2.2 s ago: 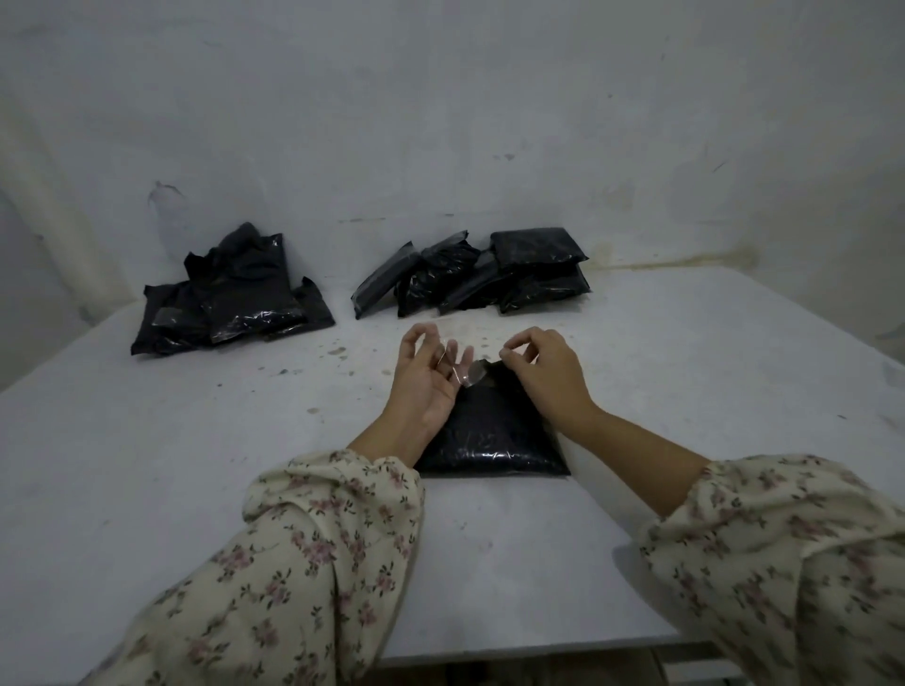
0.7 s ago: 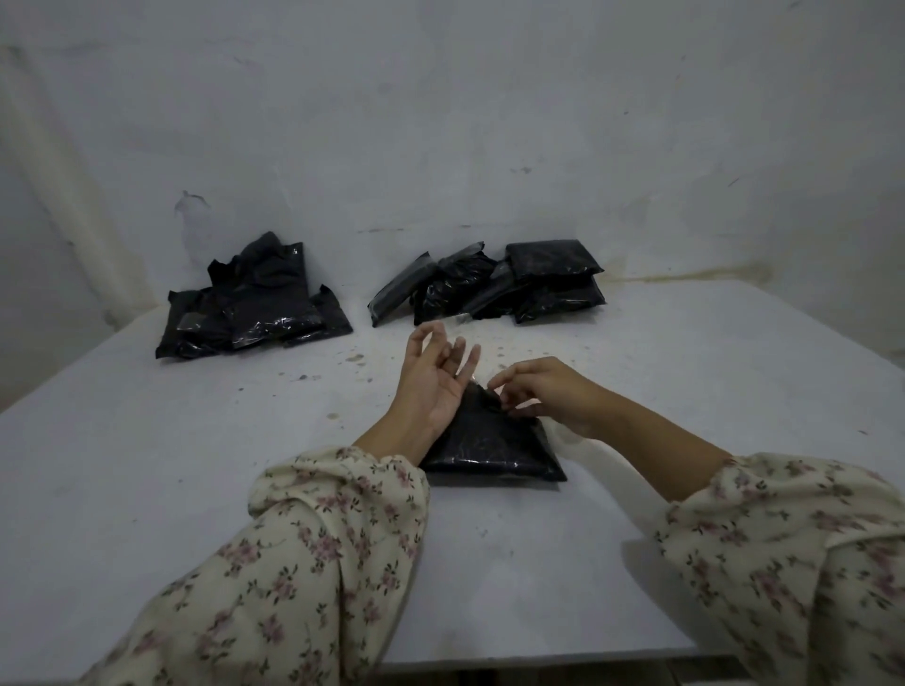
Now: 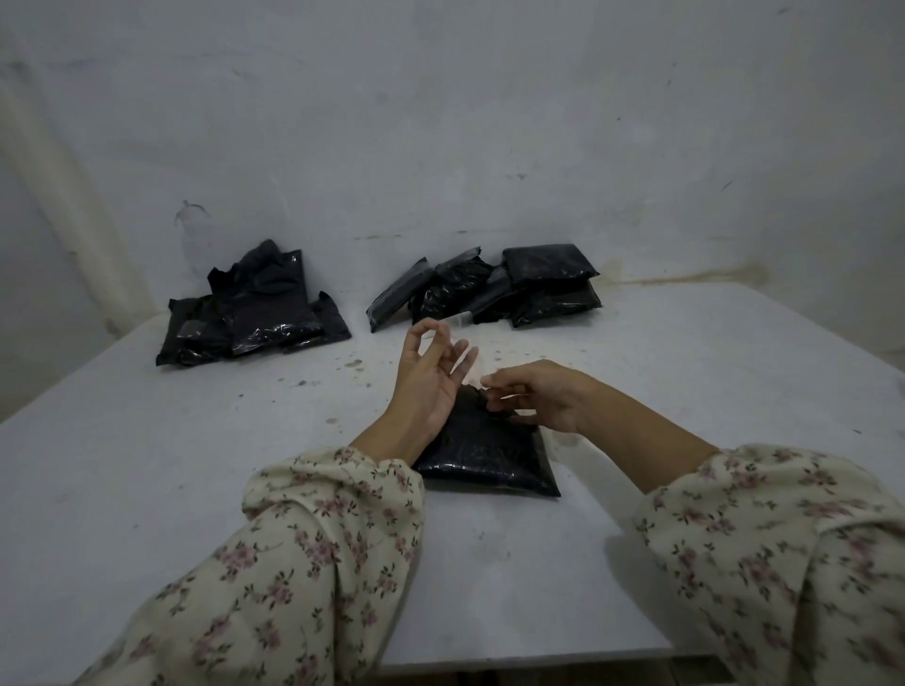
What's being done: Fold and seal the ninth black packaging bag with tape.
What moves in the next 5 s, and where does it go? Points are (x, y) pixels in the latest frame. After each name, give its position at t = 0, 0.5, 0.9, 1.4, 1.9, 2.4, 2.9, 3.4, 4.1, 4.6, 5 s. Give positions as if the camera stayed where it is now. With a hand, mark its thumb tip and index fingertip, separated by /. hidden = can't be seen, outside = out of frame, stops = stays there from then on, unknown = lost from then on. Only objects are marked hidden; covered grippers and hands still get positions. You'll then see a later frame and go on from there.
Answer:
strip of clear tape: (455, 322) (463, 366) (461, 365) (456, 326) (471, 339) (488, 340) (485, 342) (481, 349) (485, 350) (486, 352) (486, 362)
left hand: (448, 330)/(442, 327) (438, 353)/(424, 342) (426, 344)/(416, 335) (438, 323)/(442, 313) (443, 326)/(457, 319) (456, 331)/(455, 314) (467, 347)/(464, 324) (464, 355)/(460, 330) (463, 360)/(463, 335) (463, 365)/(467, 342) (466, 372)/(470, 346)
right hand: (477, 389)/(482, 394) (495, 376)/(499, 374) (489, 376)/(494, 384) (501, 340)/(477, 357) (491, 376)/(485, 356) (504, 357)/(499, 349) (508, 364)/(505, 344) (512, 366)/(501, 360) (524, 353)/(510, 348) (529, 347)/(518, 349) (521, 354)/(533, 352)

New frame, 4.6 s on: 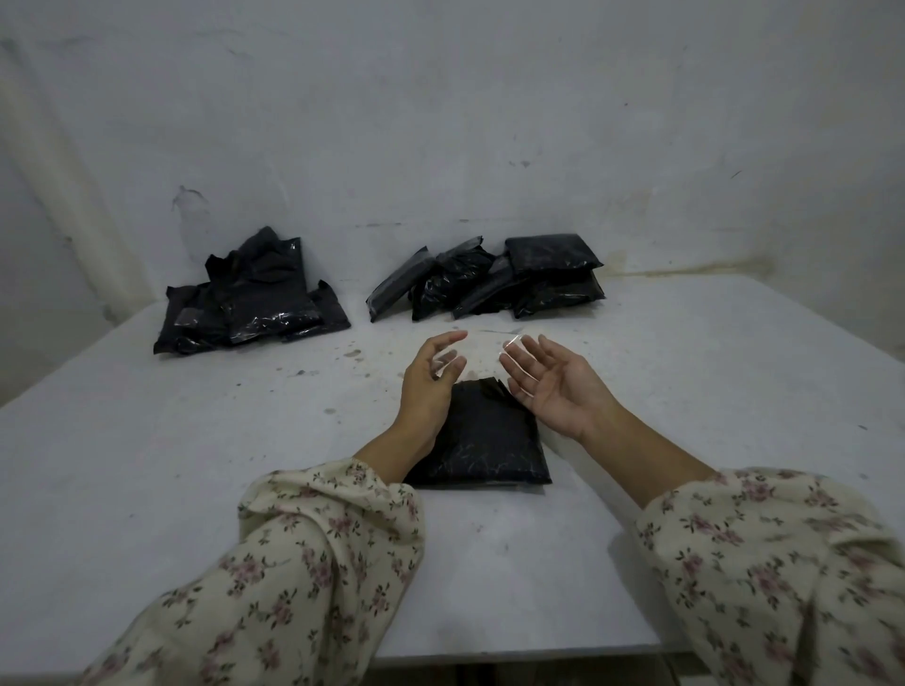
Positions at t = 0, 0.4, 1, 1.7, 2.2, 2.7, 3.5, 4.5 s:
strip of clear tape: (486, 342) (487, 352) (488, 346) (512, 297) (480, 338) (481, 311) (461, 336) (446, 327)
left hand: (464, 356)/(467, 333) (466, 363)/(471, 337) (467, 374)/(462, 324) (451, 379)/(446, 316) (473, 332)/(473, 338) (471, 310)/(467, 314) (468, 330)/(461, 335) (407, 324)/(420, 340)
right hand: (531, 338)/(519, 340) (522, 345)/(534, 343) (515, 349)/(525, 343) (523, 282)/(548, 281) (482, 331)/(498, 319) (497, 312)/(533, 316) (472, 334)/(466, 341) (472, 327)/(478, 314)

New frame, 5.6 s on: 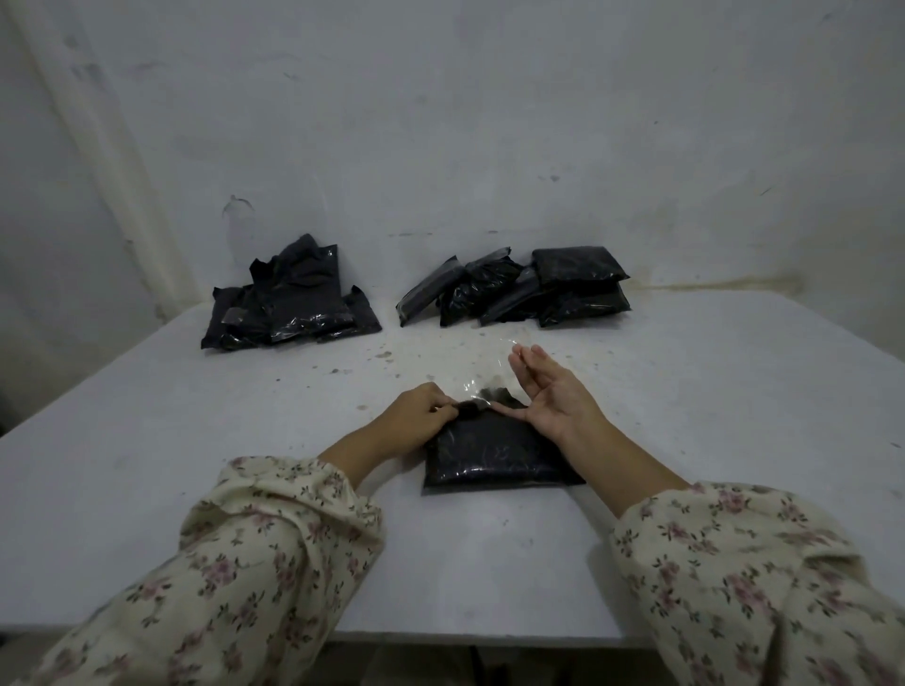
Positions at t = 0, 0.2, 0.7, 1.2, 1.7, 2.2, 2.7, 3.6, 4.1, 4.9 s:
black plastic packaging bag: (495, 446) (493, 445) (495, 448) (497, 441) (509, 444) (520, 446) (506, 451) (498, 446) (499, 448) (501, 459)
strip of clear tape: (488, 372) (499, 368) (512, 364) (522, 322) (527, 312) (545, 312) (523, 352) (535, 370) (548, 358) (509, 326)
left hand: (456, 406)/(460, 414) (459, 393)/(456, 418) (469, 403)/(466, 398) (466, 416)/(454, 399) (485, 407)/(501, 414) (511, 397)/(545, 391) (492, 407)/(506, 405) (455, 398)/(465, 404) (468, 411)/(477, 414) (472, 424)/(491, 417)
right hand: (517, 352)/(529, 345) (522, 349)/(529, 343) (527, 347)/(534, 343) (529, 326)/(529, 323) (550, 307)/(554, 307) (566, 309)/(573, 309) (540, 345)/(547, 346) (555, 356)/(561, 354) (566, 353)/(574, 354) (529, 318)/(527, 314)

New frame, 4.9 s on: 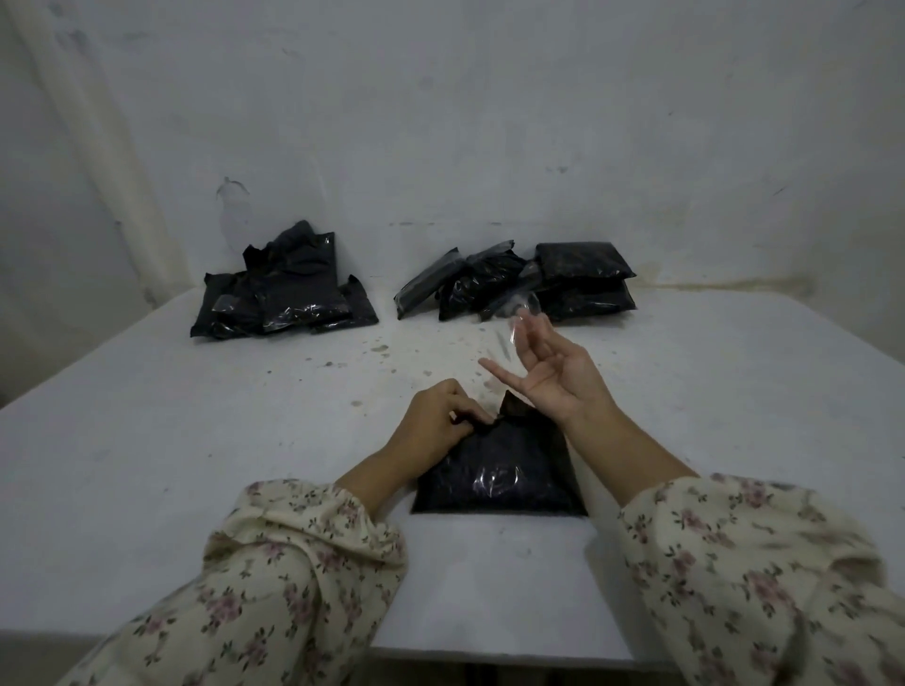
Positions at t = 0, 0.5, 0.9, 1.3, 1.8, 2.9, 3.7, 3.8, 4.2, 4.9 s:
black plastic packaging bag: (499, 464) (504, 469) (513, 480) (498, 467) (498, 466) (508, 489) (495, 497) (490, 499) (476, 492) (476, 492)
strip of clear tape: (512, 324) (496, 332) (508, 371) (512, 337) (516, 306) (474, 326) (488, 370) (495, 369) (485, 386) (471, 390)
left hand: (469, 425)/(490, 418) (461, 433)/(491, 429) (479, 433)/(501, 419) (483, 420)/(436, 388) (488, 440)/(465, 431) (465, 469)/(487, 468) (459, 470)/(503, 462) (439, 487)/(476, 476) (454, 381)/(469, 393) (431, 409)/(431, 381)
right hand: (533, 316)/(531, 312) (518, 330)/(504, 330) (531, 363)/(531, 359) (535, 332)/(523, 331) (538, 302)/(533, 301) (501, 324)/(488, 322) (530, 370)/(512, 365) (539, 376)/(521, 372) (533, 380)/(518, 378) (524, 384)/(519, 381)

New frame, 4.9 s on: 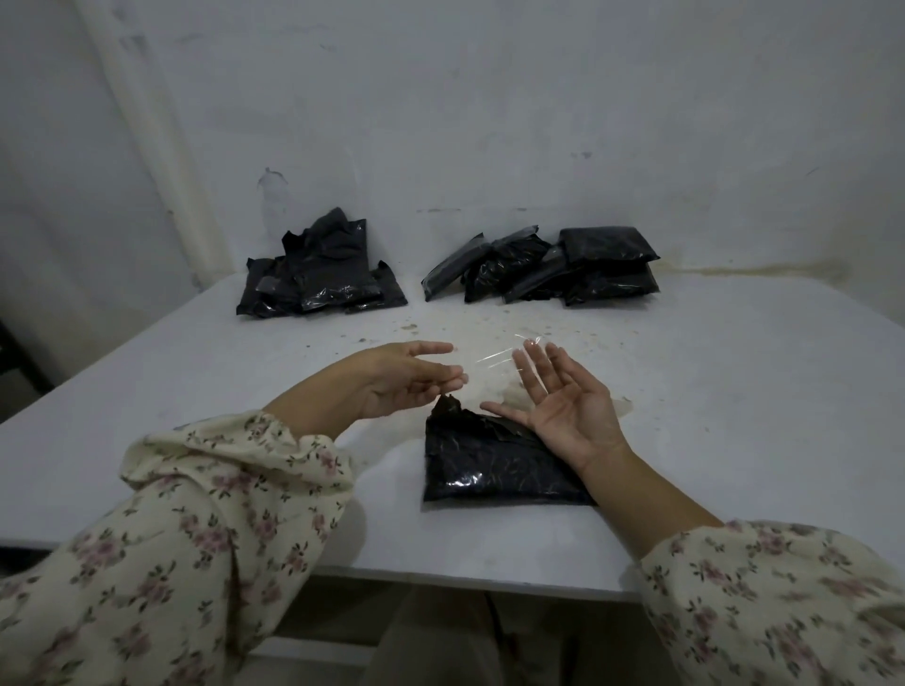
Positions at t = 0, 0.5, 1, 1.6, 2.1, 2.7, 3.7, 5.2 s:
black plastic packaging bag: (498, 460) (498, 460) (498, 460) (498, 460) (498, 460) (498, 460) (498, 460) (516, 445)
strip of clear tape: (498, 356) (484, 388) (489, 424) (467, 372) (417, 367) (419, 386) (406, 382) hidden
left hand: (460, 372)/(460, 349) (448, 420)/(455, 408) (458, 442)/(466, 433) (426, 376)/(427, 361) (388, 374)/(372, 358) (386, 390)/(370, 371) (374, 365)/(361, 377) (480, 399)/(472, 413)
right hand: (548, 351)/(543, 348) (521, 363)/(524, 363) (518, 386)/(536, 377) (509, 342)/(519, 337) (436, 344)/(454, 345) (444, 375)/(483, 353) (414, 369)/(420, 368) (551, 417)/(579, 401)

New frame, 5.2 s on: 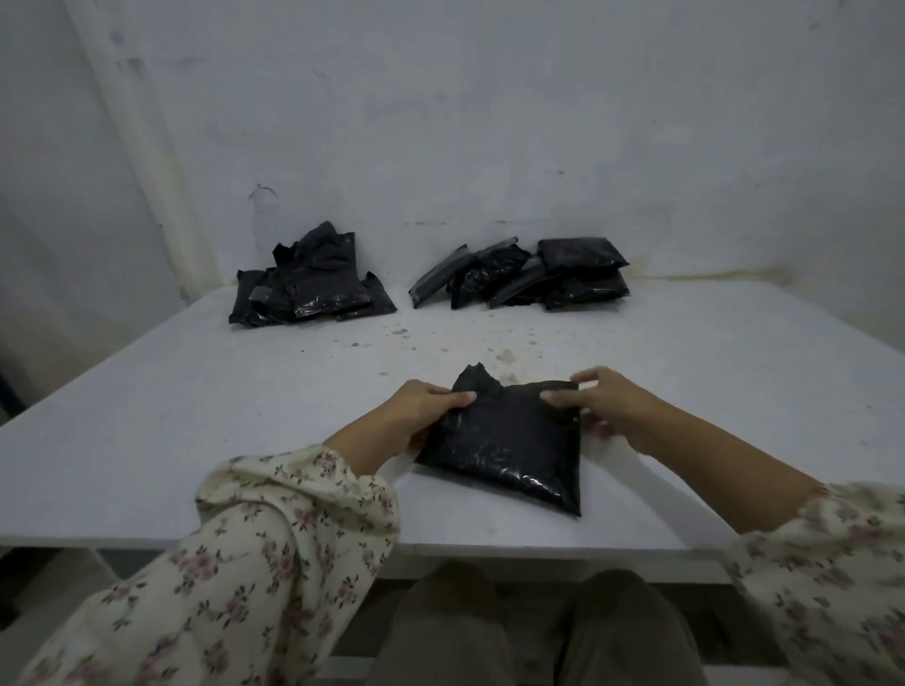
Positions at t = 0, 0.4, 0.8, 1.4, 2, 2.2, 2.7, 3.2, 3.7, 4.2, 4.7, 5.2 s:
black plastic packaging bag: (506, 437) (516, 424) (518, 443) (521, 447) (521, 449) (520, 451) (522, 458) (525, 475) (522, 476) (523, 477) (476, 448) (473, 448)
left hand: (473, 388)/(466, 403) (483, 397)/(472, 393) (487, 406)/(485, 397) (484, 406)/(487, 385) (482, 389)/(497, 400) (492, 408)/(490, 404) (494, 413)/(500, 398) (480, 426)/(500, 419) (494, 422)/(504, 422) (484, 455)/(502, 440) (379, 405)/(409, 390) (390, 397)/(396, 383)
right hand: (540, 402)/(563, 389) (539, 400)/(544, 388) (558, 425)/(538, 406) (541, 406)/(525, 409) (522, 413)/(532, 390) (520, 414)/(522, 400) (521, 410)/(514, 401) (533, 409)/(517, 413) (533, 431)/(519, 430) (536, 440)/(519, 439) (472, 441)/(465, 433) (473, 437)/(462, 431)

